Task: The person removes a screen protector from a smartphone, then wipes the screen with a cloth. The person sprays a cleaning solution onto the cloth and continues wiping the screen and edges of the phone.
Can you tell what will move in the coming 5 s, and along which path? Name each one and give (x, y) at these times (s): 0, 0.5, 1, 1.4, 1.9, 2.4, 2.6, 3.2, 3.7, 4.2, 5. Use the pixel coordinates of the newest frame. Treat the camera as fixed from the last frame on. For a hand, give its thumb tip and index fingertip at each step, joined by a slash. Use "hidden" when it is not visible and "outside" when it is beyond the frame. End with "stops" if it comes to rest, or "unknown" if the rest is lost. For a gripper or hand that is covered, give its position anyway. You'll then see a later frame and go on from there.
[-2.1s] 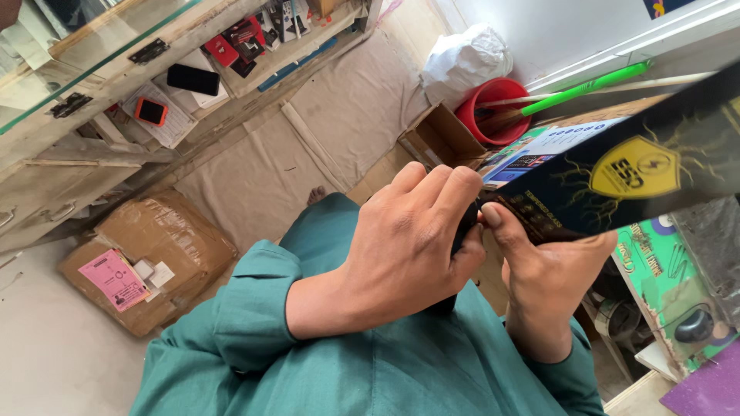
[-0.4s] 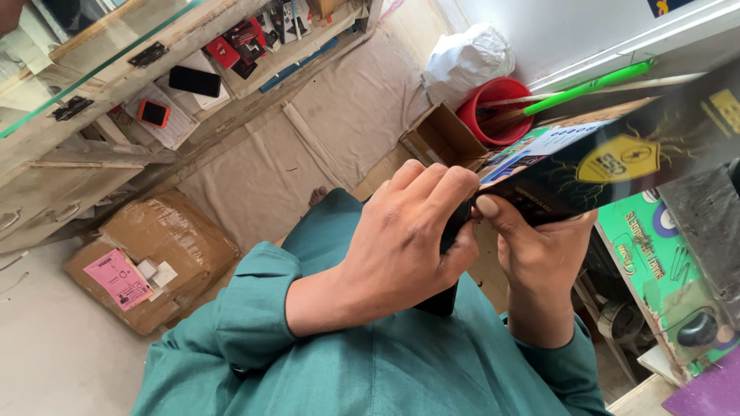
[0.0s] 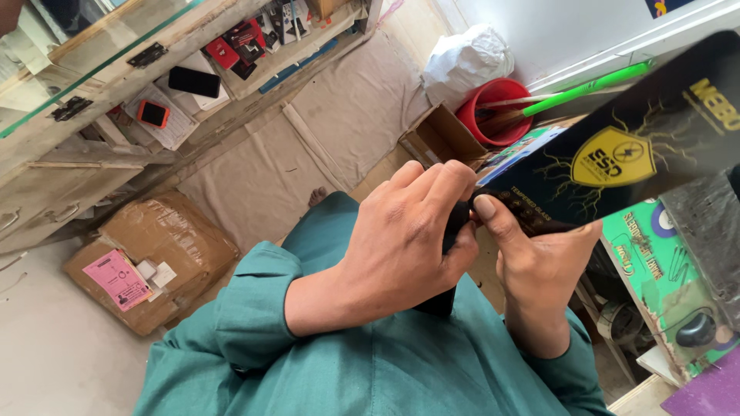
black smartphone: (452, 238) (452, 240) (450, 247) (450, 245) (451, 267) (443, 240) (440, 238) (419, 233) (425, 238) (420, 234) (426, 236)
black and yellow MEIBO screen protector card: (613, 150) (613, 147) (605, 145) (605, 138) (590, 125) (543, 72) (490, 65) (414, 84) (403, 113) (406, 85) (402, 91)
left hand: (467, 224)/(467, 191) (464, 228)/(465, 196) (465, 226)/(464, 194) (468, 221)/(462, 187) (478, 223)/(469, 179) (478, 223)/(456, 169) (467, 214)/(444, 166) (444, 201)/(421, 167) (452, 208)/(432, 165) (443, 204)/(421, 169) (452, 206)/(426, 176)
right hand: (482, 200)/(509, 182) (481, 192)/(500, 181) (476, 193)/(490, 183) (472, 194)/(484, 184) (480, 200)/(491, 187) (514, 175)/(511, 156) (498, 164)/(502, 147) (453, 159)/(458, 148) (449, 169)/(446, 160) (430, 155)/(434, 142) (426, 158)/(421, 142)

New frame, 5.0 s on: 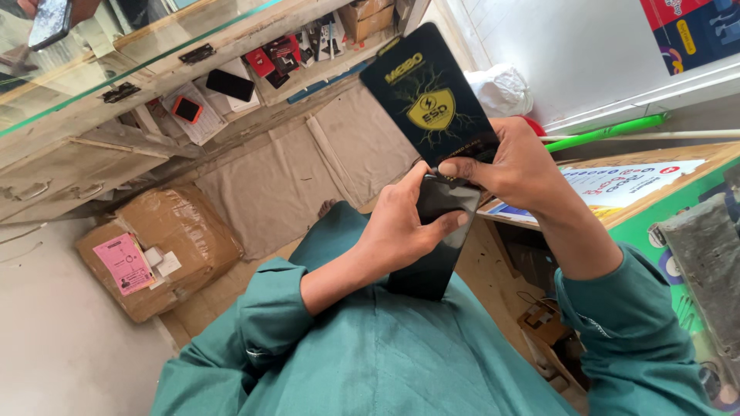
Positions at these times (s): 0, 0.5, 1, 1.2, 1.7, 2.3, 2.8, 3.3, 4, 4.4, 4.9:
black smartphone: (437, 243) (439, 244) (442, 247) (439, 245) (437, 245) (434, 250) (432, 244) (427, 238) (421, 241) (420, 244) (415, 251)
black and yellow MEIBO screen protector card: (430, 106) (401, 121) (389, 149) (391, 139) (426, 152) (433, 155) (438, 151) (430, 146) (432, 154) (422, 161) (414, 173)
left hand: (465, 217)/(443, 187) (468, 221)/(439, 204) (468, 226)/(441, 224) (468, 218)/(452, 210) (462, 222)/(446, 205) (459, 227)/(445, 214) (415, 168)/(421, 155) (403, 165)/(413, 177) (398, 170)/(404, 177) (391, 179)/(401, 186) (385, 191)/(398, 193)
right hand: (445, 170)/(441, 155) (445, 177)/(455, 170) (446, 182)/(451, 165) (441, 181)/(454, 163) (476, 191)/(480, 176) (479, 202)/(479, 181) (485, 203)/(480, 186) (479, 180)/(475, 173) (475, 197)/(469, 185) (471, 195)/(463, 185) (461, 201)/(454, 191)

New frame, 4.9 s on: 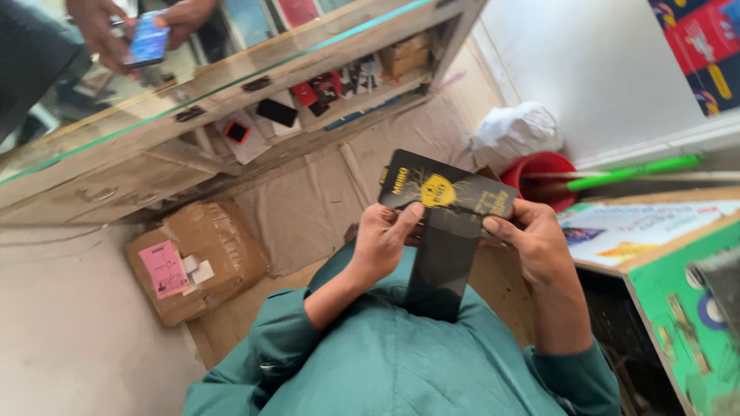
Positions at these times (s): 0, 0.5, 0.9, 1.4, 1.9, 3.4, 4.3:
black smartphone: (443, 266) (428, 263) (409, 262) (409, 259) (416, 260) (434, 244) (450, 244)
black and yellow MEIBO screen protector card: (445, 193) (425, 197) (398, 201) (399, 205) (408, 210) (434, 198) (448, 200)
left hand: (418, 208)/(429, 211) (397, 212)/(411, 217) (376, 219)/(389, 221) (378, 221)/(389, 223) (386, 223)/(396, 227) (410, 201)/(421, 198) (441, 195)/(468, 181)
right hand: (490, 221)/(483, 213) (470, 222)/(463, 215) (443, 223)/(436, 218) (445, 228)/(439, 225) (451, 236)/(441, 228) (475, 227)/(464, 235) (493, 230)/(499, 255)

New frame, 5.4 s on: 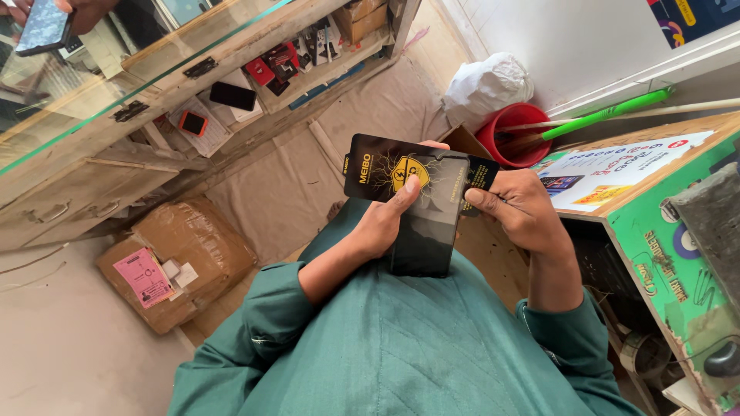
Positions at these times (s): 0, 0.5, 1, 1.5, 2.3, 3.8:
black smartphone: (428, 220) (423, 221) (408, 222) (393, 225) (391, 223) (408, 230)
black and yellow MEIBO screen protector card: (419, 176) (416, 171) (394, 174) (375, 175) (375, 183) (401, 208)
left hand: (420, 175)/(441, 150) (425, 185)/(433, 145) (392, 193)/(424, 187) (347, 204)/(361, 190) (358, 210)/(367, 216) (373, 224)/(379, 233)
right hand: (473, 193)/(481, 211) (466, 178)/(463, 177) (444, 141)/(437, 153) (427, 151)/(414, 154) (421, 153)/(421, 153) (434, 209)/(437, 209)

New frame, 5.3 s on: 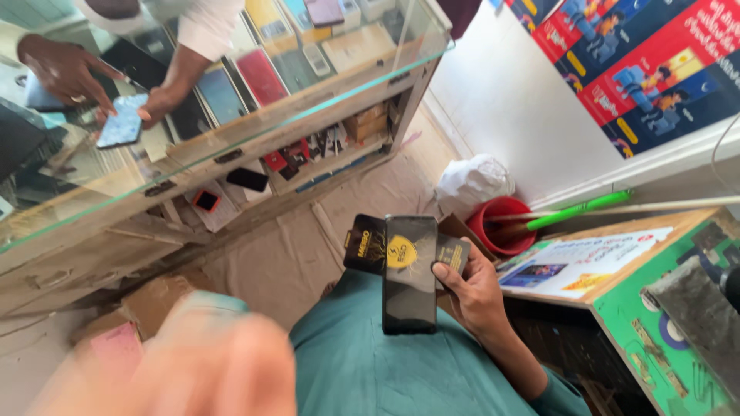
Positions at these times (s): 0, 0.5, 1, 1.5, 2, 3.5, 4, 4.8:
black smartphone: (409, 277) (415, 268) (418, 262) (414, 258) (422, 267) (407, 292) (403, 291) (409, 286)
black and yellow MEIBO screen protector card: (406, 251) (413, 242) (418, 236) (414, 234) (420, 245) (416, 265) (418, 261) (440, 269)
right hand: (440, 265)/(439, 247) (444, 259)/(444, 241) (450, 257)/(453, 235) (444, 255)/(448, 234) (456, 258)/(455, 252) (440, 290)/(444, 290) (438, 296)/(440, 293) (467, 296)/(457, 279)

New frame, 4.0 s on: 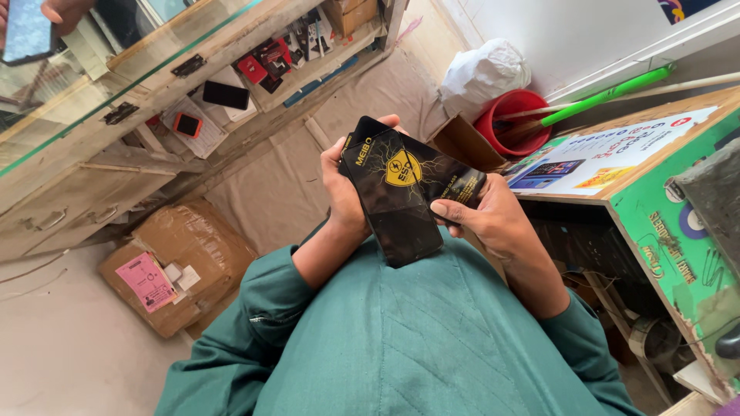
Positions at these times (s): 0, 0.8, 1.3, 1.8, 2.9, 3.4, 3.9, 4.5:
black smartphone: (394, 205) (401, 199) (397, 202) (397, 202) (395, 197) (391, 188) (391, 167) (392, 156)
black and yellow MEIBO screen protector card: (410, 170) (436, 177) (429, 180) (422, 180) (430, 183) (437, 179) (441, 159) (452, 154)
left hand: (342, 137)/(394, 118) (357, 128)/(412, 110) (353, 135)/(400, 125) (353, 134)/(405, 124) (350, 134)/(404, 116) (343, 130)/(395, 109) (337, 117)/(386, 92) (339, 109)/(387, 84)
right hand: (434, 207)/(437, 203) (467, 205)/(456, 187) (446, 216)/(442, 203) (438, 217)/(437, 203) (440, 226)/(444, 218) (439, 218)/(443, 224) (452, 197)/(461, 215) (448, 195)/(451, 217)

